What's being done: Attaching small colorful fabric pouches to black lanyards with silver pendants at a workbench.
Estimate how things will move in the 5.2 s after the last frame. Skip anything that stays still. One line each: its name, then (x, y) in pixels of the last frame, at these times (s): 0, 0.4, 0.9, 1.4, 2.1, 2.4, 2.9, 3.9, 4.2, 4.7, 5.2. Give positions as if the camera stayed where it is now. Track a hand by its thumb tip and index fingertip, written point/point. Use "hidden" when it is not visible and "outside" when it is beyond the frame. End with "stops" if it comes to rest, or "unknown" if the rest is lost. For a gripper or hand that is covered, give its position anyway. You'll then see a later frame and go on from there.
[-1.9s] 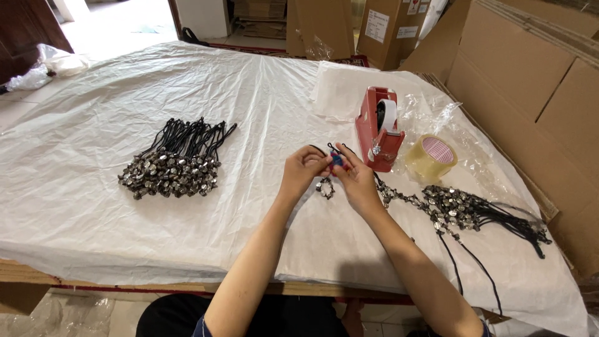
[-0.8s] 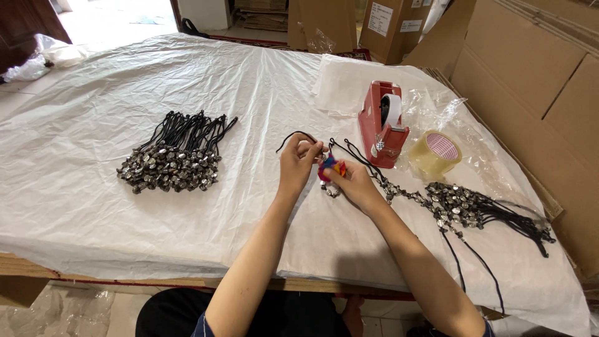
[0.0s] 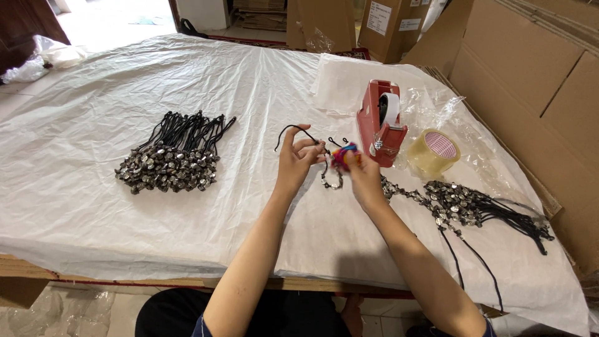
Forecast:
colorful fabric piece: (344, 156) (329, 165) (336, 166) (341, 160) (338, 164) (333, 168) (346, 154) (345, 157) (337, 163) (353, 150) (333, 168)
black cord lanyard with silver beads: (327, 176) (325, 174) (326, 177) (327, 178) (329, 155) (327, 153) (323, 168) (331, 160) (324, 149) (324, 158) (321, 152)
left hand: (322, 147)/(309, 127) (323, 145)/(312, 125) (313, 139)/(308, 130) (330, 158)/(312, 124) (331, 149)/(323, 136) (335, 155)/(322, 138) (327, 148)/(312, 131) (337, 153)/(340, 152) (333, 151)/(332, 142) (319, 142)/(319, 134) (318, 139)/(318, 135)
right hand: (347, 149)/(339, 157) (322, 164)/(323, 167) (330, 164)/(330, 167) (344, 152)/(337, 160) (333, 161)/(335, 168) (326, 170)/(332, 177) (346, 148)/(341, 155) (333, 158)/(335, 154) (327, 168)/(331, 162) (351, 148)/(349, 155) (324, 170)/(324, 174)

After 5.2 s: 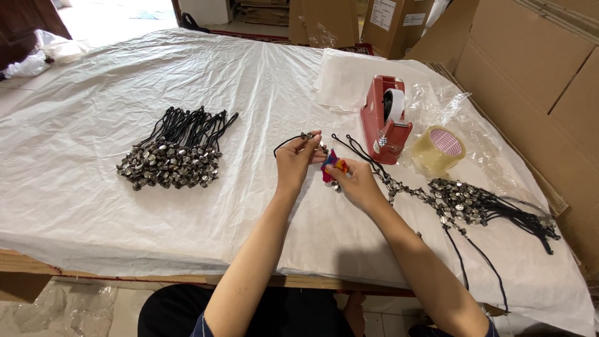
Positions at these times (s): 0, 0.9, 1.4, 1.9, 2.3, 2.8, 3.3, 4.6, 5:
colorful fabric piece: (333, 166) (338, 160) (342, 161) (340, 160) (349, 149) (340, 162) (346, 158) (336, 162) (355, 146)
left hand: (319, 136)/(319, 132) (322, 136)/(320, 135) (341, 156)/(329, 147) (326, 139)/(315, 138) (316, 135)/(308, 134) (320, 136)/(310, 136) (311, 131)/(304, 135) (334, 143)/(333, 139) (320, 145)/(314, 128)
right hand: (325, 167)/(325, 171) (323, 167)/(329, 154) (335, 163)/(335, 164) (329, 158)/(330, 163) (349, 147)/(344, 147) (331, 160)/(331, 162) (333, 155)/(337, 164) (325, 167)/(328, 160) (349, 148)/(349, 145)

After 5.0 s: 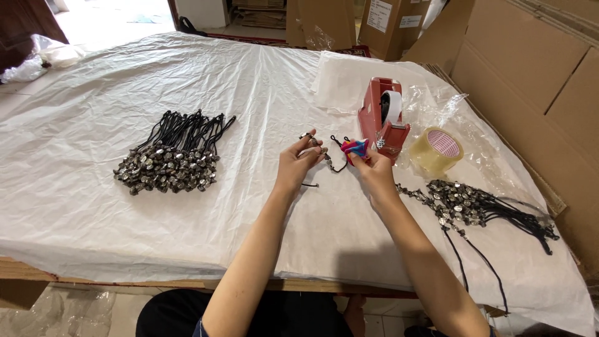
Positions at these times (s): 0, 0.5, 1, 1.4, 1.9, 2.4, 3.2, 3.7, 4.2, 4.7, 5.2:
colorful fabric piece: (355, 149) (346, 154) (338, 164) (344, 156) (345, 160) (353, 156) (353, 156) (352, 162) (359, 165) (380, 154) (354, 169)
black cord lanyard with silver beads: (323, 154) (325, 154) (328, 153) (325, 150) (335, 150) (330, 146) (335, 145) (338, 148) stops
left hand: (320, 148)/(314, 131) (326, 154)/(321, 135) (335, 159)/(330, 153) (329, 143)/(325, 142) (340, 145)/(334, 142) (326, 141)/(330, 133) (344, 156)/(337, 133) (343, 159)/(343, 142) (344, 157)/(343, 141) (333, 152)/(329, 138) (346, 159)/(339, 140)
right hand: (349, 151)/(349, 148) (338, 160)/(346, 145) (330, 169)/(331, 168) (341, 154)/(339, 160) (333, 168)/(334, 161) (347, 157)/(345, 158) (339, 162)/(340, 155) (346, 163)/(347, 167) (351, 170)/(351, 163) (373, 156)/(371, 154) (343, 174)/(344, 169)

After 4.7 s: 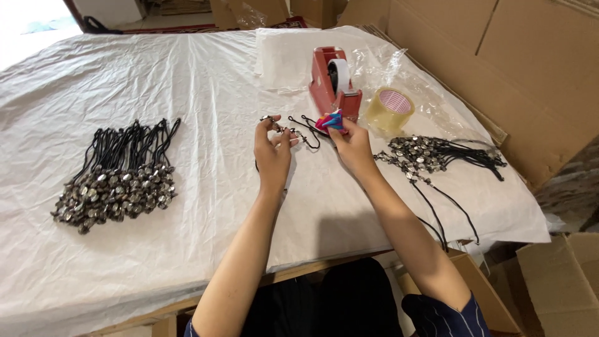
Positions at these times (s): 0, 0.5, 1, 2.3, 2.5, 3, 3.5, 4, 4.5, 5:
colorful fabric piece: (330, 123) (306, 143) (304, 141) (303, 140) (302, 138) (309, 142) (299, 145) (301, 155) (321, 132) (313, 144)
black cord lanyard with silver beads: (288, 132) (291, 129) (283, 122) (269, 127) (261, 128) (227, 128) (229, 127) (241, 124) (227, 130) (242, 128)
left hand: (285, 131)/(277, 117) (299, 135)/(288, 118) (300, 130)/(267, 107) (290, 133)/(253, 109) (281, 129)/(245, 110) (232, 124)/(201, 124) (237, 123)/(210, 119) (255, 119)/(222, 111) (240, 122)/(207, 120) (257, 123)/(229, 113)
right hand: (325, 126)/(322, 124) (301, 150)/(300, 145) (303, 146)/(301, 146) (304, 142)/(302, 143) (304, 141)/(300, 138) (314, 144)/(308, 137) (299, 148)/(293, 142) (294, 155)/(293, 147) (320, 139)/(317, 118) (281, 174)/(279, 174)

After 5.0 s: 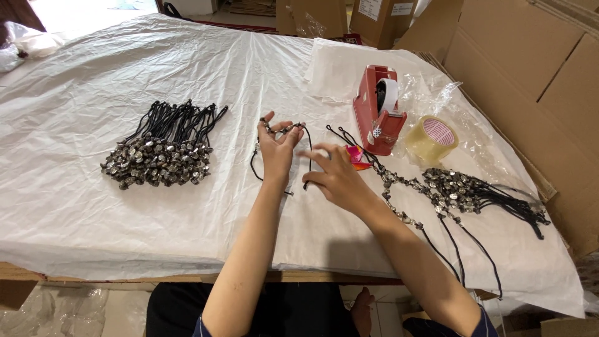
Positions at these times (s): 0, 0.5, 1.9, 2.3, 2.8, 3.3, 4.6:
black cord lanyard with silver beads: (280, 129) (281, 132) (326, 185) (324, 206) stops
left hand: (295, 128)/(271, 113) (305, 135)/(284, 119) (328, 145)/(320, 146) (335, 148)/(335, 134) (334, 144)/(334, 134) (332, 142)/(328, 132) (338, 152)/(334, 141)
right hand: (306, 181)/(304, 181) (290, 198)/(286, 196) (395, 122)/(395, 118) (338, 142)/(340, 138) (340, 141)/(340, 136) (339, 144)/(340, 136) (338, 146)/(338, 143)

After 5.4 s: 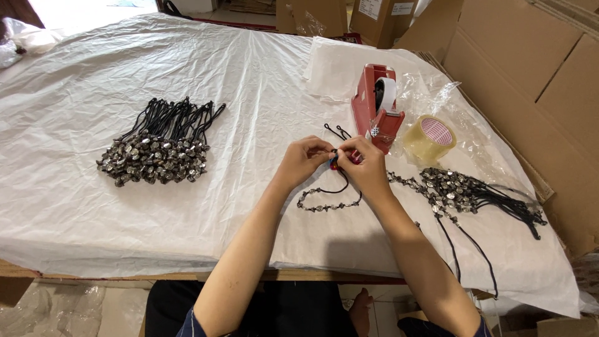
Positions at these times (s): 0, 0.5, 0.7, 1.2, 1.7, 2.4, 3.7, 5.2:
black cord lanyard with silver beads: (327, 206) (328, 205) (327, 206) (325, 206) (330, 202) (333, 201) (332, 131) (189, 100)
left hand: (333, 155)/(333, 148) (334, 151)/(335, 143) (336, 150)/(335, 134) (334, 144)/(337, 134) (326, 147)/(330, 135) (347, 159)/(344, 154) (293, 125)/(286, 109) (190, 73)/(195, 61)
right hand: (336, 151)/(337, 149) (341, 147)/(340, 144) (339, 149)/(340, 142) (341, 145)/(338, 140) (336, 152)/(333, 144) (348, 140)/(347, 136) (412, 124)/(414, 126) (391, 130)/(398, 120)

